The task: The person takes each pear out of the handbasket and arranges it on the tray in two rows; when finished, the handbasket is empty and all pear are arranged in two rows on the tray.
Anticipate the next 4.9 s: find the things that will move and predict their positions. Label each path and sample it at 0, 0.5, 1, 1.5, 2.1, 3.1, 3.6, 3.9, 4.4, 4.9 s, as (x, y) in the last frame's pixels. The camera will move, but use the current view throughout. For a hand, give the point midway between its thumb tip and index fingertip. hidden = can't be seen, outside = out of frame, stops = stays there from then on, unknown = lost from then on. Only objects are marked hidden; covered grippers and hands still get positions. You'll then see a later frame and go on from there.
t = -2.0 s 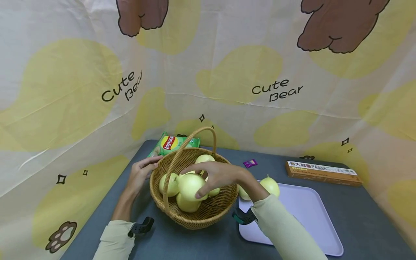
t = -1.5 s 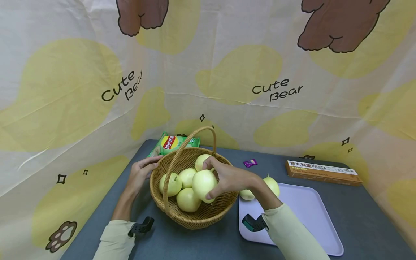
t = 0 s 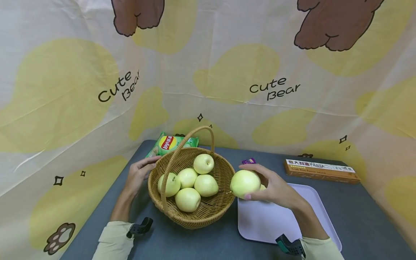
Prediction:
pale yellow pear: (245, 184) (260, 184) (271, 184) (278, 183) (287, 184) (290, 191) stops
right hand: (240, 182) (259, 182) (268, 180) (278, 176) (287, 176) (288, 183) (288, 187) (289, 188) (288, 187) (293, 185)

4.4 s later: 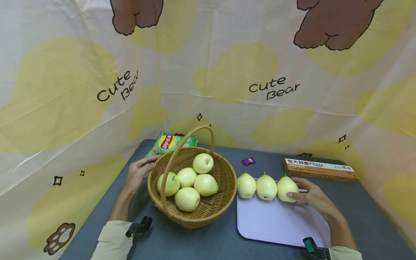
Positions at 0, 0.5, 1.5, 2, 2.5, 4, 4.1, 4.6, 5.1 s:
right hand: (288, 187) (293, 184) (282, 173) (267, 173) (252, 170) (205, 156) (202, 155) (191, 153) (185, 153)

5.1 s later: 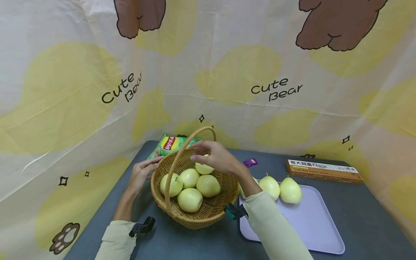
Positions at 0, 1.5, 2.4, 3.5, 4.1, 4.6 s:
pale yellow pear: (172, 185) (172, 185) (172, 185) (172, 185) (177, 182) (184, 178)
right hand: (187, 154) (171, 179) (169, 182) (168, 183) (172, 181) (178, 175)

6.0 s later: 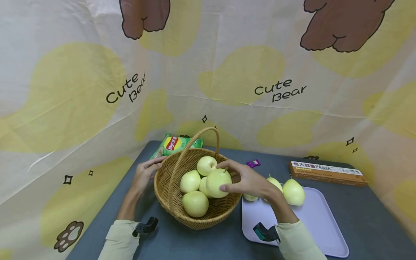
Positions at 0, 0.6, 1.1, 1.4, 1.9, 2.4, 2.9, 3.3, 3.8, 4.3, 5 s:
pale yellow pear: (218, 183) (239, 181) (259, 181) (269, 183) (286, 185) (298, 187) (313, 186) (322, 189) (319, 195) stops
right hand: (215, 178) (237, 178) (256, 176) (266, 177) (285, 178) (299, 179) (314, 180) (323, 182) (322, 187) (317, 191) (316, 190)

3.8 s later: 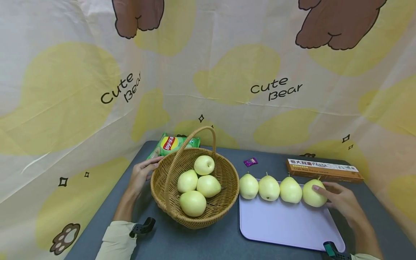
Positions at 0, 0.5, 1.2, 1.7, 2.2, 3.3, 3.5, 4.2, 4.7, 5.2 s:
right hand: (318, 184) (314, 189) (313, 188) (313, 188) (319, 182) (287, 175) (280, 175) (257, 170) (241, 167) (229, 163)

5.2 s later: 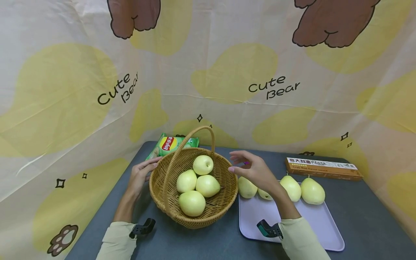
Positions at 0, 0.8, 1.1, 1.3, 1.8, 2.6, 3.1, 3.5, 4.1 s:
right hand: (227, 162) (209, 153) (203, 152) (199, 152) (195, 152) (192, 155) (191, 160) (194, 165) (195, 168)

